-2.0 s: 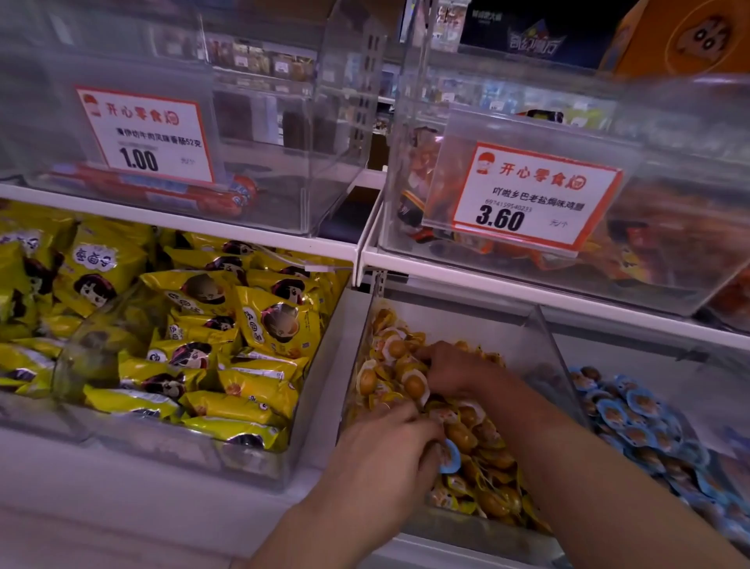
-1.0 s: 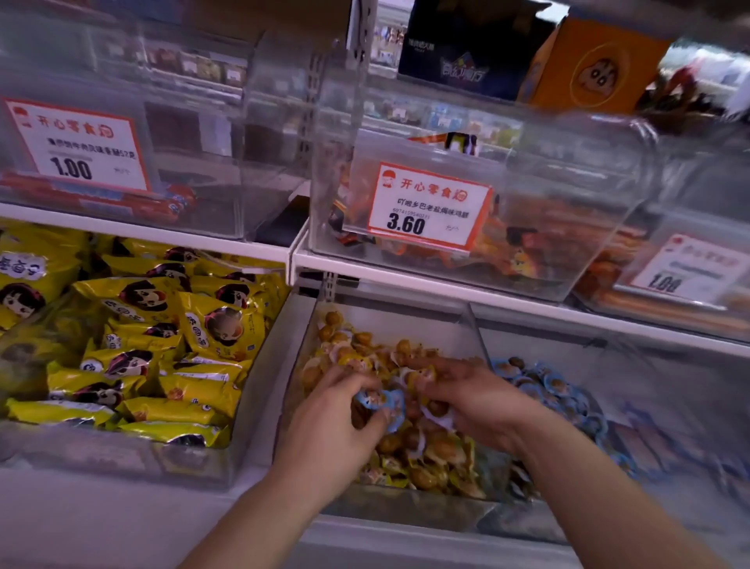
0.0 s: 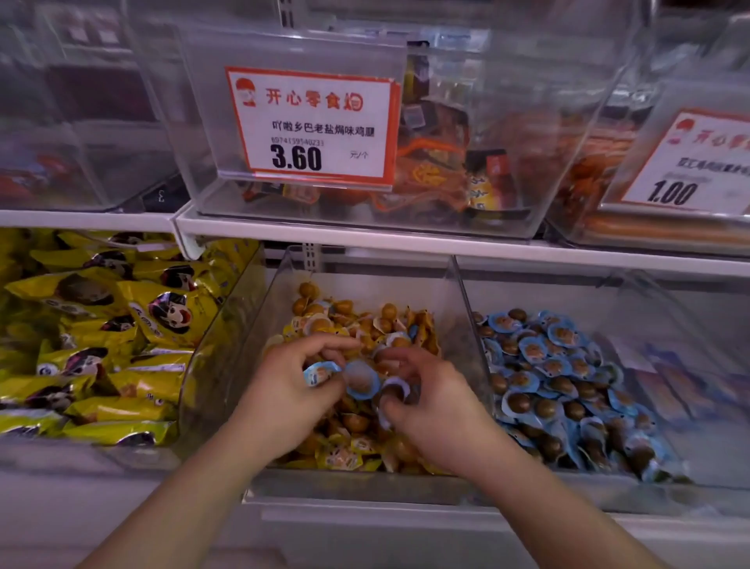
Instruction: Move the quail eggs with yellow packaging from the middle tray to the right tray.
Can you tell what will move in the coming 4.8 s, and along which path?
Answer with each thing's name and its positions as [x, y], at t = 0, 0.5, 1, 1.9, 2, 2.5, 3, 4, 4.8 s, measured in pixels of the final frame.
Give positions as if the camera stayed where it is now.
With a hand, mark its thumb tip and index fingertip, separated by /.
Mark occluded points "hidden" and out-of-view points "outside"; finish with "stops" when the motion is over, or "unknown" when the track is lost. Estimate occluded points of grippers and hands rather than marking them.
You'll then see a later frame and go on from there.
blue quail egg packets: [355, 379] [405, 391] [518, 347] hidden hidden hidden hidden hidden hidden
blue quail egg packets: hidden hidden hidden [399, 340] [399, 340] [409, 334] [413, 337] [410, 349] [572, 324]
left hand: [346, 376]/[362, 348] [405, 351]/[398, 309] [391, 376]/[401, 354] [387, 355]/[392, 343] [379, 341]/[381, 335] [416, 342]/[392, 336] [417, 346]/[417, 322] [366, 289]/[396, 300] [381, 311]/[407, 296]
right hand: [383, 392]/[377, 354] [397, 331]/[371, 331] [525, 332]/[507, 350] [485, 333]/[463, 312] [482, 331]/[464, 312] [477, 330]/[465, 310] [476, 327]/[465, 308] [451, 340]/[438, 320] [590, 341]/[580, 318]

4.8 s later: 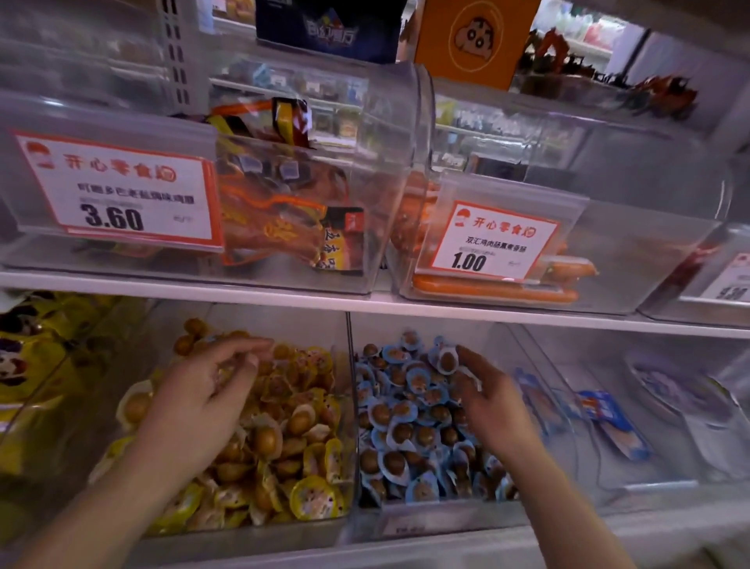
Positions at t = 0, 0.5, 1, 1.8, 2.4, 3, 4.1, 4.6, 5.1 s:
blue quail egg packet: hidden hidden hidden hidden hidden hidden [295, 387] [267, 461] [267, 461]
blue quail egg packets: hidden hidden hidden hidden hidden hidden hidden [154, 448] [41, 434]
left hand: [253, 355]/[278, 340] [81, 461]/[107, 412] [95, 446]/[88, 379] [99, 448]/[102, 389] [106, 440]/[91, 373] [101, 441]/[99, 378] [217, 460]/[238, 401] [153, 401]/[181, 395] [66, 397]/[98, 389]
right hand: [459, 373]/[453, 351] [210, 376]/[205, 359] [213, 408]/[200, 390] [180, 382]/[224, 364] [189, 385]/[201, 360] [184, 390]/[189, 381] [292, 373]/[277, 371] [202, 346]/[167, 364] [200, 397]/[213, 377]

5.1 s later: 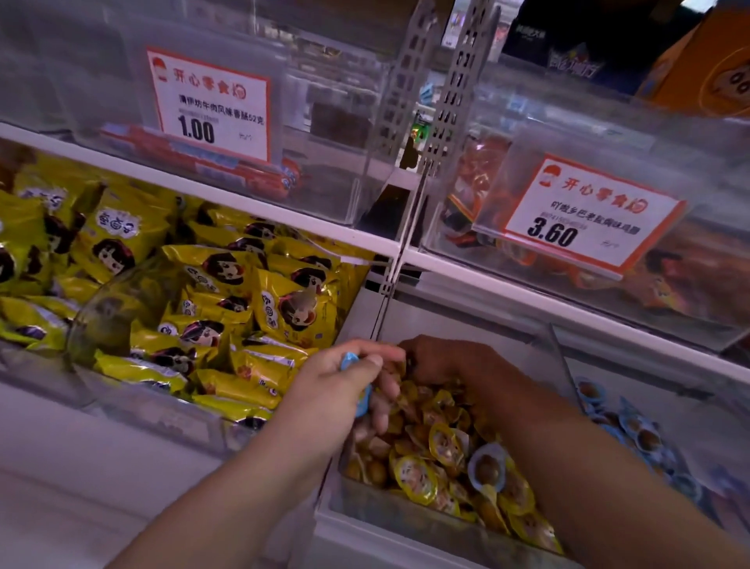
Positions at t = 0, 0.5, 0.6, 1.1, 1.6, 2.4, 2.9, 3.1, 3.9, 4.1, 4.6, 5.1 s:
blue quail egg packets: [356, 382] [366, 385] [364, 385] [439, 416] [409, 413] [517, 394] [652, 437] [650, 422] hidden hidden hidden hidden
left hand: [373, 357]/[402, 359] [385, 360]/[412, 364] [385, 362]/[415, 366] [439, 354]/[467, 380] [433, 371]/[437, 374] [549, 385]/[545, 371] [663, 471]/[647, 397] [585, 427]/[588, 397] [367, 379]/[373, 330] [371, 376]/[381, 330] [371, 375]/[385, 326] [374, 375]/[389, 329]
right hand: [398, 383]/[398, 366] [408, 372]/[403, 368] [404, 354]/[398, 346] [441, 398]/[431, 382] [482, 400]/[475, 375] [528, 396]/[475, 386] [598, 416]/[592, 406] [637, 395]/[619, 409] [358, 406]/[358, 374] [411, 415]/[396, 395] [371, 395]/[365, 376] [380, 419]/[373, 385]

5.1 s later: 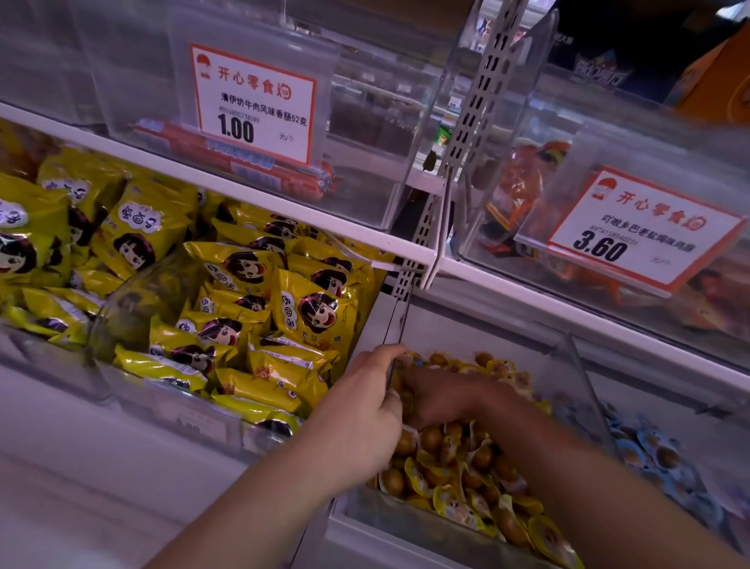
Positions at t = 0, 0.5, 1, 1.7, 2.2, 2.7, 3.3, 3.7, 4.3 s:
blue quail egg packets: hidden hidden [490, 339] [513, 439] [471, 447] [523, 427] [548, 418] [639, 429] [663, 443]
left hand: [395, 381]/[411, 336] [395, 381]/[419, 342] [456, 387]/[475, 333] [489, 457]/[499, 423] [475, 460]/[482, 433] [512, 425]/[531, 388] [474, 375]/[506, 363] [560, 398]/[562, 367] [504, 422]/[507, 414]
right hand: [395, 425]/[386, 390] [396, 422]/[389, 406] [471, 376]/[451, 352] [510, 404]/[486, 403] [495, 411]/[495, 400] [515, 386]/[492, 382] [536, 404]/[527, 387] [566, 405]/[559, 379] [648, 429]/[632, 423]

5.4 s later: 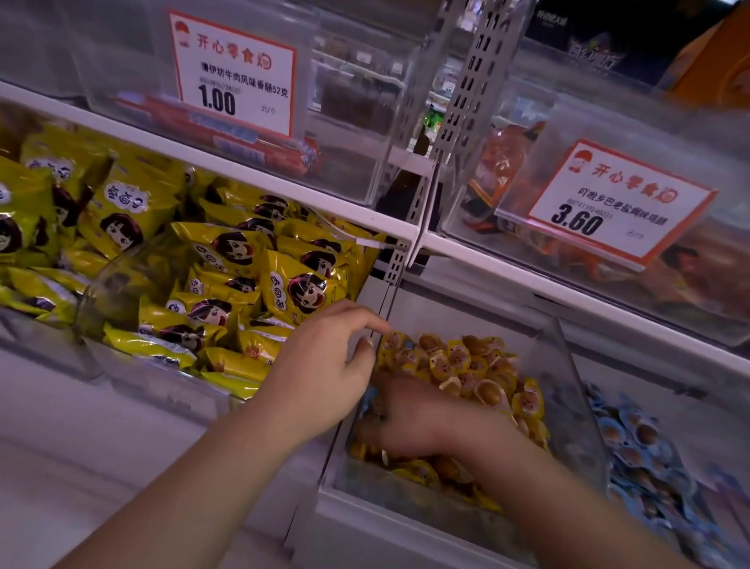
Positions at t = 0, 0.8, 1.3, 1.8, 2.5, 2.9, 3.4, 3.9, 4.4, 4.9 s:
blue quail egg packets: [371, 400] [436, 348] [503, 393] [534, 412] [659, 426] hidden hidden hidden hidden hidden
blue quail egg packets: hidden hidden hidden hidden [405, 409] [405, 409] [383, 419] [441, 406] [514, 389] [489, 383]
left hand: [367, 338]/[394, 327] [387, 337]/[411, 334] [487, 403]/[493, 360] [516, 403]/[524, 363] [463, 400]/[477, 394] [378, 368]/[404, 358] [380, 368]/[408, 364] [371, 367]/[403, 366] [473, 383]/[491, 357] [480, 367]/[486, 362]
right hand: [349, 430]/[359, 404] [411, 370]/[403, 345] [491, 389]/[490, 363] [523, 379]/[505, 366] [674, 422]/[670, 447] [450, 409]/[432, 391] [360, 434]/[362, 373] [378, 413]/[367, 381] [497, 359]/[486, 366] [523, 381]/[518, 366]

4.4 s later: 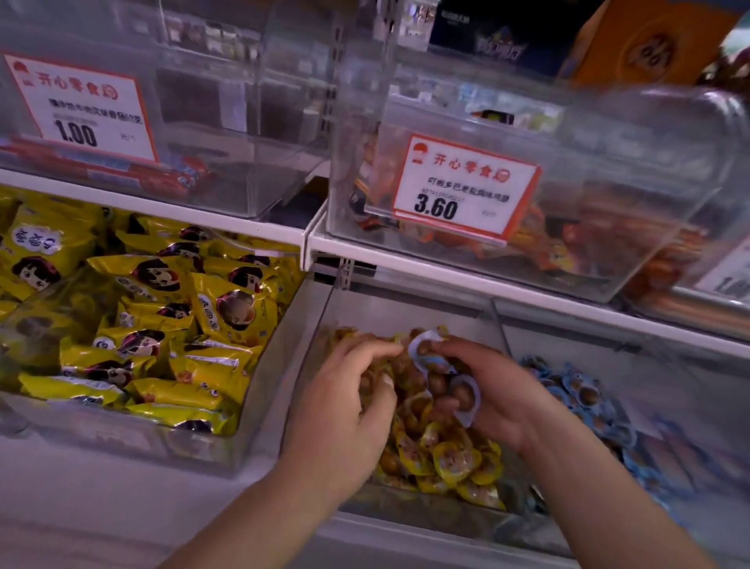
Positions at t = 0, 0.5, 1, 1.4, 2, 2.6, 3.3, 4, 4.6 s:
blue quail egg packets: [445, 373] [426, 371] [433, 387] [552, 370] hidden hidden hidden hidden hidden
blue quail egg packets: hidden hidden hidden hidden hidden hidden [372, 437] [363, 390] [417, 379]
left hand: [392, 374]/[408, 346] [413, 357]/[419, 351] [447, 375]/[463, 361] [453, 377]/[466, 360] [374, 348]/[395, 340] [305, 377]/[332, 362] [315, 380]/[336, 369] [318, 377]/[339, 364] [407, 374]/[413, 368]
right hand: [426, 347]/[416, 355] [456, 364]/[455, 350] [436, 344]/[407, 358] [538, 347]/[531, 356] [529, 343]/[507, 338] [382, 432]/[363, 430] [370, 455]/[352, 396] [348, 431]/[344, 413] [419, 355]/[405, 357]

